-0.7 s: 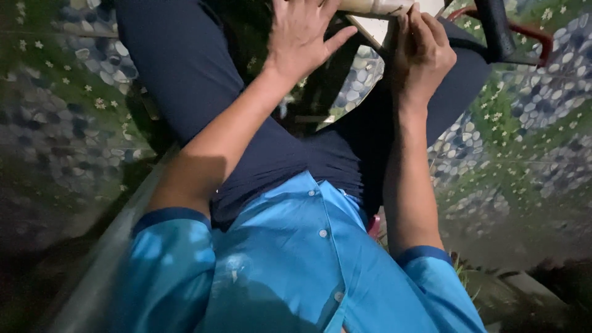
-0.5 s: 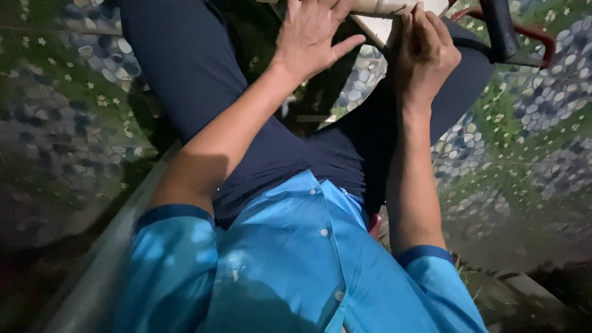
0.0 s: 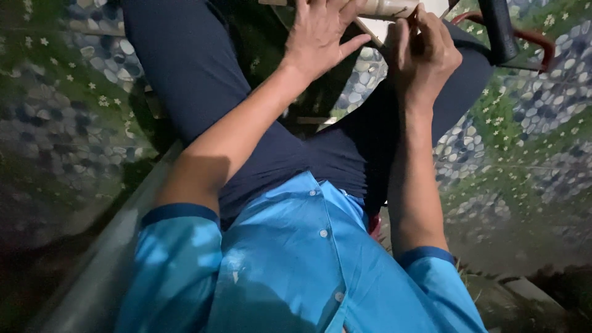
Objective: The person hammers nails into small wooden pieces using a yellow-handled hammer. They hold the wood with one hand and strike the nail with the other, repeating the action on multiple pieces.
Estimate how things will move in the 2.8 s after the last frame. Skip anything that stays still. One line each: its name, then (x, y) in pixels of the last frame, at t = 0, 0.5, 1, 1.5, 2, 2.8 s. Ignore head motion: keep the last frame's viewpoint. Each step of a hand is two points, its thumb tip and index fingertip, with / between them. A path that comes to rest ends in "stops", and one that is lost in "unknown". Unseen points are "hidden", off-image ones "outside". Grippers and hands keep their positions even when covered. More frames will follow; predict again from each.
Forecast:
pale bamboo piece: (340, 6) (349, 9) stops
left hand: (372, 31)/outside (385, 37)/outside (392, 34)/outside (398, 16)/outside stops
right hand: (405, 18)/(412, 17) (409, 23)/(421, 9) (469, 1)/outside unknown

